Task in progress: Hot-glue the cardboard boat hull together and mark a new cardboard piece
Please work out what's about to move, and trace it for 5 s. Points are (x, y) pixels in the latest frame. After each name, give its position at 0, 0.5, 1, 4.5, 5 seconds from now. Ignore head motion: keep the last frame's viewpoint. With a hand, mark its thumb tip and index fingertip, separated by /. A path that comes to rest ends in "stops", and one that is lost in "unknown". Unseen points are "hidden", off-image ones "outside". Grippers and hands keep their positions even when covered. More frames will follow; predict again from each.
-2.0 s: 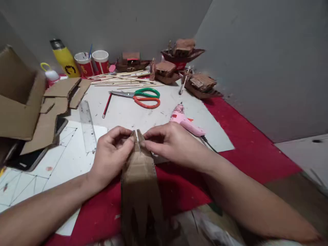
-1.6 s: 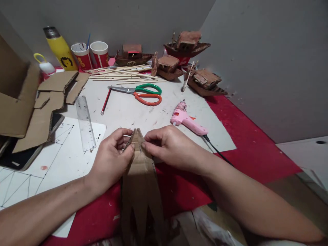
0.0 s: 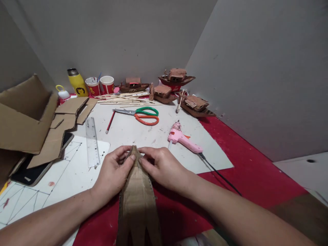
cardboard boat hull piece: (137, 200) (137, 199) (134, 197) (90, 191) (90, 193)
pink hot glue gun: (182, 139) (182, 139) (182, 139) hidden (174, 177)
left hand: (137, 154)/(137, 151) (134, 148)/(138, 146) (129, 147)/(133, 147) (132, 152)/(135, 162) (132, 151)/(133, 163)
right hand: (141, 159)/(136, 163) (142, 160)/(135, 163) (168, 147)/(163, 135) unknown

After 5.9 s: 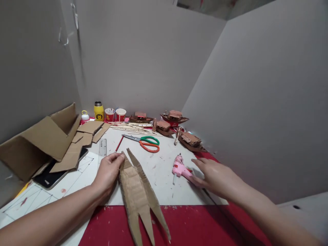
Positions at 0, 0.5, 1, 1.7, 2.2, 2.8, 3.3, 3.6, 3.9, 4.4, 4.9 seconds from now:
cardboard boat hull piece: (137, 193) (144, 208) (149, 211) (150, 211) (152, 212) (152, 217) (150, 214) (148, 210) (144, 207) (143, 213) (144, 206)
pink hot glue gun: (182, 169) (187, 173) stops
left hand: (128, 154)/(127, 157) (138, 167)/(137, 167) (141, 169)/(140, 167) (141, 170)/(140, 168) (143, 171)/(140, 167) (144, 169)/(138, 168) (142, 167)/(138, 165) (146, 174)/(142, 170) (142, 172)/(142, 174) (141, 175)/(143, 177) (142, 173)/(143, 172)
right hand: (187, 171)/(190, 166) (141, 169)/(139, 172) (144, 171)/(138, 172) (143, 172)/(136, 172) (143, 174)/(136, 171) (142, 173)/(138, 170) (144, 173)/(141, 174) (146, 172)/(143, 172) (144, 174)/(144, 178) (142, 177)/(144, 185) (142, 172)/(140, 173)

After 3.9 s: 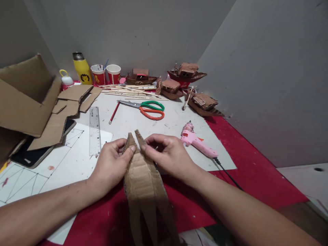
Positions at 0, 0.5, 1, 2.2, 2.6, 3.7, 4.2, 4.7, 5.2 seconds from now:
cardboard boat hull piece: (143, 183) (142, 189) (144, 183) (143, 188) (143, 190) (138, 196) stops
left hand: (141, 146)/(141, 146) (140, 149)/(142, 151) (140, 146)/(142, 145) (131, 134)/(139, 138) (129, 135)/(139, 137) (131, 136)/(146, 137) (132, 135)/(147, 135) (130, 136)/(143, 131) (131, 133)/(144, 131)
right hand: (144, 147)/(143, 151) (141, 150)/(143, 159) (141, 145)/(139, 146) (140, 145)/(139, 156) (140, 147)/(132, 153) (140, 147)/(134, 150) (138, 148)/(137, 152) (142, 146)/(147, 159) (138, 146)/(146, 158)

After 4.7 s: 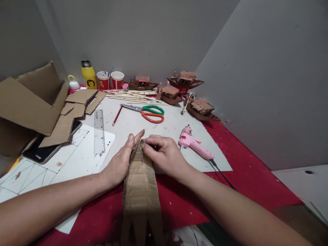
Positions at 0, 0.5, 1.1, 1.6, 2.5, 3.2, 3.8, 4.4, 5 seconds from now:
cardboard boat hull piece: (141, 191) (140, 190) (142, 187) (140, 187) (136, 186) (137, 190) (135, 188) (137, 184) (138, 188)
left hand: (133, 135)/(145, 132) (134, 133)/(146, 132) (140, 147)/(141, 150) (141, 145)/(143, 145) (140, 146)/(137, 145) (139, 146)/(139, 145) (134, 138)/(136, 147) (128, 133)/(139, 146) (131, 136)/(139, 141)
right hand: (144, 145)/(148, 157) (140, 145)/(147, 155) (146, 141)/(150, 150) (143, 142)/(146, 153) (142, 148)/(140, 156) (140, 150)/(137, 155) (139, 157)/(137, 163) (137, 155)/(137, 164) (137, 152)/(138, 164)

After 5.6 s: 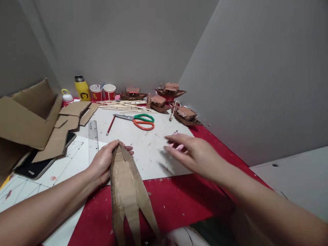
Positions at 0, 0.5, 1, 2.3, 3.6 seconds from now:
cardboard boat hull piece: (128, 190) (117, 197) (90, 203) (100, 177) (118, 183)
pink hot glue gun: (177, 142) (179, 145) (182, 146) (168, 146) (182, 159)
left hand: (122, 143)/(125, 147) (123, 143)/(126, 149) (132, 150)/(130, 156) (112, 131)/(108, 138) (134, 156)/(131, 155)
right hand: (164, 149)/(162, 140) (181, 151)/(180, 151) (175, 161)/(171, 167) (156, 154)/(142, 145) (170, 169)/(166, 176)

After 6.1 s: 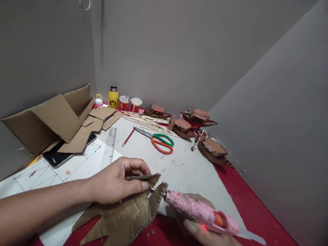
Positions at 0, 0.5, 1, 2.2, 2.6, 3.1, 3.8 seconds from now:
pink hot glue gun: (201, 213) (206, 211) (204, 197) (195, 188) stops
left hand: (152, 186)/(150, 185) (151, 186)/(149, 185) (150, 177)/(147, 177) (138, 168)/(138, 170) (137, 169)/(136, 172) (138, 169)/(138, 171) (137, 163)/(137, 173)
right hand: (185, 224)/(172, 222) (188, 219)/(170, 214) (183, 199)/(168, 186) (145, 168)/(142, 172) (143, 169)/(139, 174) (142, 169)/(138, 174) (140, 170)/(136, 173)

